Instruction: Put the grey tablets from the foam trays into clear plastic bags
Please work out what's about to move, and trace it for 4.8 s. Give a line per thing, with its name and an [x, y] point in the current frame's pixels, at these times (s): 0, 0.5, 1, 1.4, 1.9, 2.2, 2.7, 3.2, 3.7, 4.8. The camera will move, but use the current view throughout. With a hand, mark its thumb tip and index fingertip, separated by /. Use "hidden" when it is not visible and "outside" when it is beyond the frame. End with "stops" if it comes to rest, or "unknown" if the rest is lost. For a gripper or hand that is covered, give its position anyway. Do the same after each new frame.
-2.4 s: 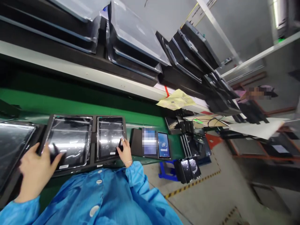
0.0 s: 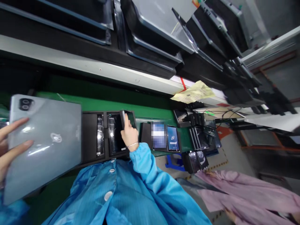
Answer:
grey tablet in clear plastic bag: hidden [100, 148] [102, 151] [103, 151] [112, 153] [112, 153] [118, 154] [132, 155] [133, 156] [135, 160]
grey tablet in clear plastic bag: [124, 125] [130, 124] [136, 122] [140, 121] [148, 123] [171, 131] [150, 156] [109, 140] [107, 140] [107, 143]

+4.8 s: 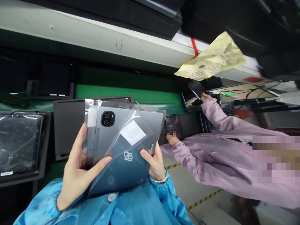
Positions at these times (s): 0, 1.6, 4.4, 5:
grey tablet in clear plastic bag: [126, 151] [132, 155] [130, 153] [127, 156]
grey tablet in clear plastic bag: [92, 134] [89, 140] [104, 137] [91, 143]
left hand: [109, 153]/[82, 124] [105, 162]/[79, 145] [111, 158]/[95, 134] [105, 163]/[86, 141]

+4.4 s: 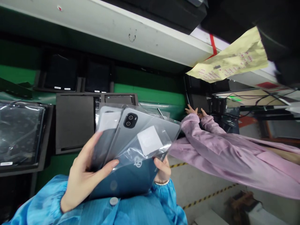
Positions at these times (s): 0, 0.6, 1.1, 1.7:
grey tablet in clear plastic bag: [134, 153] [130, 157] [134, 159] [150, 167]
grey tablet in clear plastic bag: [107, 134] [93, 141] [83, 143] [103, 137]
left hand: [114, 158]/[98, 131] [106, 162]/[88, 138] [105, 173]/[77, 149] [118, 171]/[83, 130]
right hand: [151, 158]/[152, 146] [145, 161]/[148, 144] [151, 171]/[152, 153] [175, 167]/[183, 141]

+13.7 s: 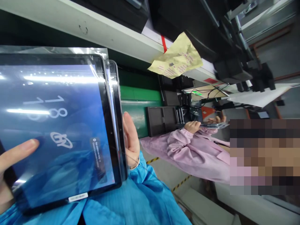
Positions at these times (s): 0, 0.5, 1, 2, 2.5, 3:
grey tablet in clear plastic bag: [117, 125] [117, 121] [114, 124] [96, 118] [94, 117] [97, 117]
grey tablet in clear plastic bag: [56, 131] [63, 133] [74, 132] [41, 128] [43, 127] [46, 123]
right hand: [113, 144]/[115, 115] [111, 137]/[115, 113] [112, 121]/[111, 108] [107, 112]/[109, 105] [106, 113]/[107, 110] [112, 108]/[108, 110]

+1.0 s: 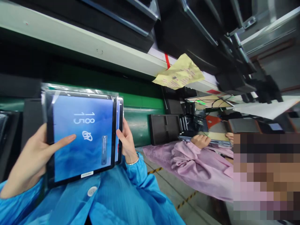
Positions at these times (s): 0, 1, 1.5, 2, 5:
grey tablet in clear plastic bag: [120, 131] [101, 124] [100, 123] [102, 123] [140, 127]
grey tablet in clear plastic bag: [82, 137] [50, 131] [53, 131] [56, 127] [73, 118]
black foam tray: [34, 119] [34, 119] [34, 119] [34, 119] [93, 118]
left hand: [78, 134]/[69, 120] [40, 134]/[22, 132] [48, 132]/[35, 126] [90, 123]/[86, 119] [89, 122]/[87, 117]
right hand: [118, 128]/[117, 116] [112, 119]/[114, 112] [111, 119]/[112, 116] [117, 115]/[113, 116] [127, 122]/[128, 116]

